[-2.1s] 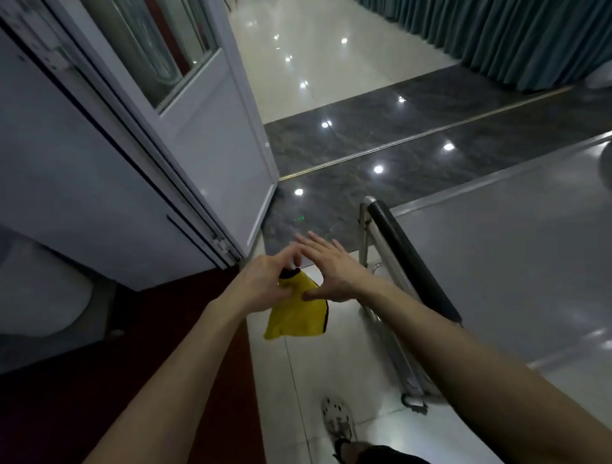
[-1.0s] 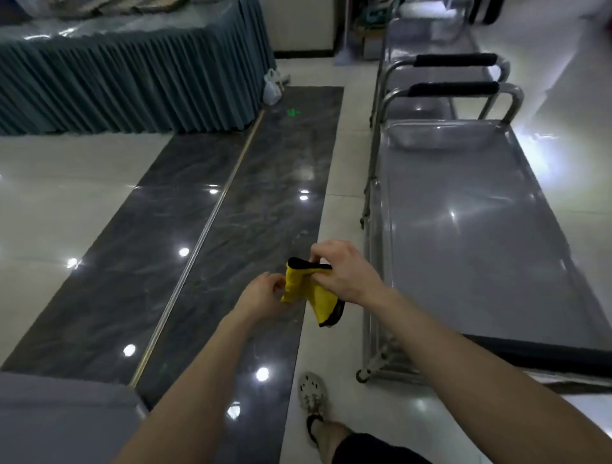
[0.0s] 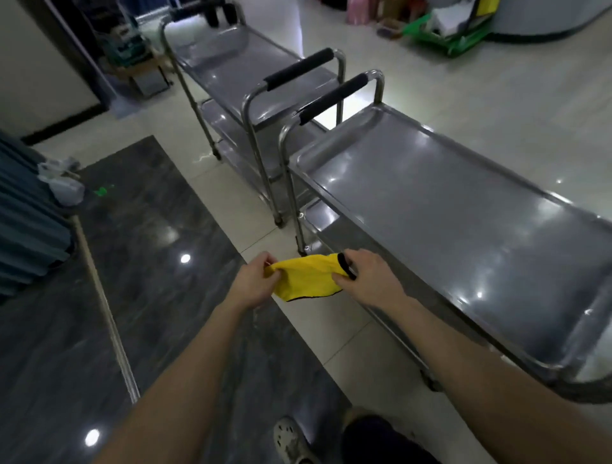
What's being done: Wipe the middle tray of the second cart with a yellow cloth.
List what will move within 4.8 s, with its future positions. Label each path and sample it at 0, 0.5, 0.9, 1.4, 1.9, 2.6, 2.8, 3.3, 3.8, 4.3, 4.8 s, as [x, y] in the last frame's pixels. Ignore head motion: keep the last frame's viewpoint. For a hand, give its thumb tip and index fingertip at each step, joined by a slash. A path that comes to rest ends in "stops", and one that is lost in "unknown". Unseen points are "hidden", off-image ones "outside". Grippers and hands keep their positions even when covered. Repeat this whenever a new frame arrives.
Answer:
yellow cloth with black trim: [309, 276] [301, 251] [322, 233] [334, 233] [319, 227] [356, 199] [362, 188] [334, 220] [391, 239] [340, 210] [336, 240]
left hand: [279, 269]/[276, 268] [288, 228]/[283, 217] [314, 215]/[323, 213] [327, 216]/[337, 208] [303, 218]/[302, 212] [306, 190]/[302, 198] [307, 190]/[303, 197] [307, 188]/[303, 196] [310, 189]/[305, 195] [311, 187]/[305, 195] [298, 180]/[292, 188]
right hand: [335, 276]/[348, 269] [328, 248]/[340, 249] [345, 241]/[354, 240] [348, 241]/[353, 238] [318, 223]/[334, 220] [338, 190]/[356, 184] [344, 180]/[360, 174] [321, 217]/[334, 209] [372, 222]/[399, 223] [324, 206]/[337, 196] [325, 238]/[339, 227]

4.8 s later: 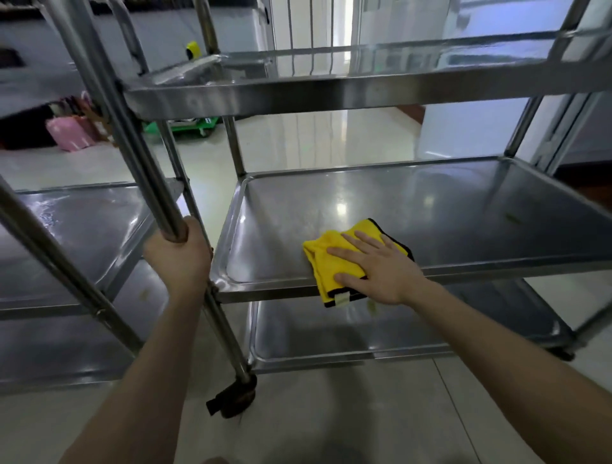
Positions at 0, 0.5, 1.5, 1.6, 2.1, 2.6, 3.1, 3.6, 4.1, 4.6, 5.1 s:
yellow cloth with black trim: [354, 260] [345, 242] [319, 207] [333, 220] [363, 234] [403, 232] [400, 232] [486, 221] [493, 186] [499, 186] [455, 212]
left hand: [188, 221]/[186, 245] [286, 244]/[283, 234] [294, 245]/[278, 231] [295, 245]/[280, 233] [306, 244]/[289, 234] [307, 245]/[288, 235] [356, 226]/[349, 226] [419, 217]/[392, 213] [420, 226]/[404, 218] [426, 224]/[408, 216] [419, 226]/[404, 219]
right hand: [336, 274]/[330, 245] [319, 245]/[327, 226] [288, 213]/[304, 196] [301, 225]/[320, 207] [337, 242]/[342, 220] [373, 234]/[388, 213] [370, 235]/[377, 212] [453, 221]/[458, 200] [463, 184]/[471, 172] [485, 186]/[486, 172] [440, 224]/[429, 207]

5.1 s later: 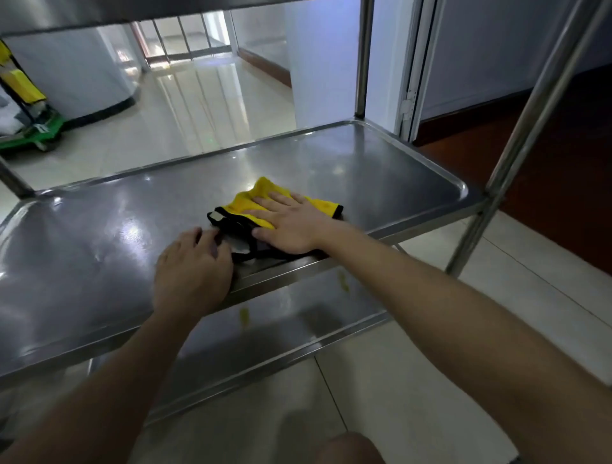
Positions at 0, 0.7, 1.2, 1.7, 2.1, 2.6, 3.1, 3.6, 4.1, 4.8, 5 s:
yellow cloth with black trim: [273, 212] [286, 228] [355, 154] [279, 229] [279, 226] [190, 188] [169, 261] [143, 206] [96, 280] [103, 300] [44, 320]
left hand: [219, 248]/[212, 237] [218, 255]/[212, 238] [222, 246]/[216, 234] [211, 241]/[206, 242] [118, 281]/[106, 266] [102, 268]/[89, 250] [75, 267]/[74, 267] [24, 294]/outside outside [5, 307]/outside outside
right hand: [252, 235]/[245, 212] [266, 251]/[254, 226] [318, 159]/[333, 144] [257, 247]/[245, 222] [251, 248]/[248, 217] [156, 206]/[161, 182] [135, 291]/[127, 260] [98, 227]/[114, 199] [45, 318]/[45, 284] [74, 257]/[93, 239] [56, 249]/[65, 253]

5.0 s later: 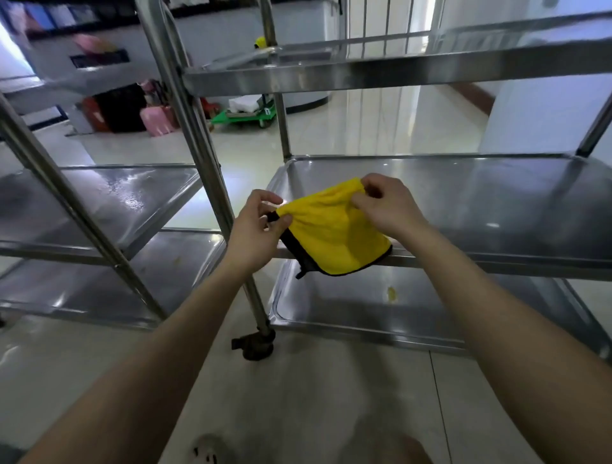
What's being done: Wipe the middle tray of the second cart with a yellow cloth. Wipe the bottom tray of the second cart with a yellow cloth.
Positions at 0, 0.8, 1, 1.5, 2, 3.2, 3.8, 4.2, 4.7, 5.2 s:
yellow cloth with black trim: [332, 230] [320, 327] [332, 318] [340, 327] [330, 305] [352, 307] [338, 276] [337, 306] [410, 300] [311, 296]
left hand: [287, 215]/[280, 204] [311, 328]/[297, 301] [328, 322]/[320, 308] [322, 332]/[326, 303] [310, 305]/[304, 285] [258, 277]/[258, 291] [259, 282]/[260, 297] [260, 281]/[261, 294] [262, 281]/[259, 293] [260, 283]/[261, 297]
right hand: [353, 193]/[356, 197] [320, 313]/[322, 313] [336, 294]/[337, 295] [349, 297]/[338, 296] [351, 312]/[362, 298] [328, 313]/[340, 291] [313, 281]/[324, 263] [322, 314]/[321, 296] [383, 299]/[396, 282] [289, 303]/[295, 283]

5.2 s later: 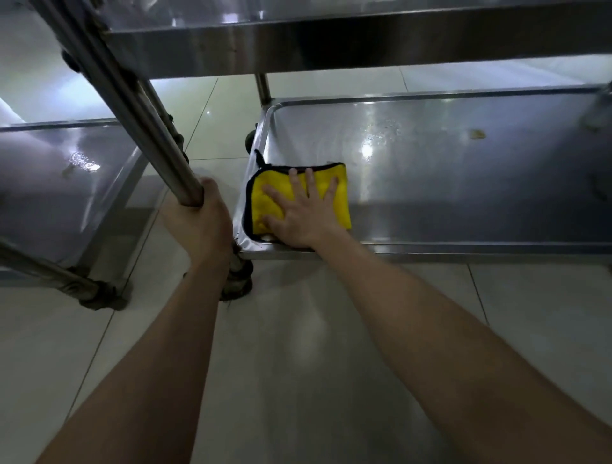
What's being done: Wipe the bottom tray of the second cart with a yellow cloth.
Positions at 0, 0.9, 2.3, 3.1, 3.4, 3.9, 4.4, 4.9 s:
yellow cloth with black trim: [297, 202] [445, 215] [417, 211] [543, 216] outside [526, 189] outside [549, 200]
left hand: [204, 182]/[213, 208] [329, 249]/[272, 187] [325, 250]/[264, 180] [482, 261]/[464, 185] [488, 260]/[459, 182] [487, 263]/[457, 180] [500, 262]/[465, 181] [490, 260]/[462, 181]
right hand: [264, 215]/[269, 186] [418, 227]/[415, 194] [405, 228]/[391, 200] [529, 233]/[516, 202] outside [504, 199]/[492, 173] outside [531, 209]/[513, 184]

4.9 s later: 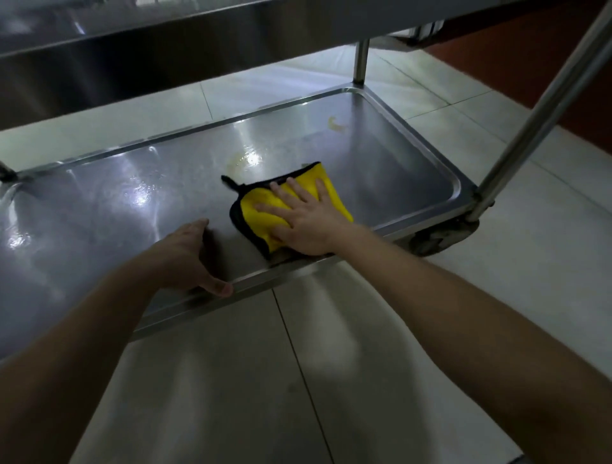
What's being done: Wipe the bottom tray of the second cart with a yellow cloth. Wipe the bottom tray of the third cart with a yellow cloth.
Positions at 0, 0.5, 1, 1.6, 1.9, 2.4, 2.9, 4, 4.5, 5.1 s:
yellow cloth with black trim: [290, 210] [398, 163] [254, 218] [210, 198] [191, 236] [203, 305] [399, 281] hidden hidden outside
left hand: [234, 296]/[207, 217] [241, 296]/[213, 219] [238, 285]/[194, 212] [122, 284]/[102, 248] [118, 284]/[101, 253] [124, 314]/[113, 287] outside/[29, 310] unknown
right hand: [271, 227]/[259, 204] [381, 169]/[375, 151] [235, 236]/[221, 215] [184, 211]/[181, 190] [174, 253]/[160, 233] [209, 328]/[182, 316] [497, 344]/[396, 259] unknown

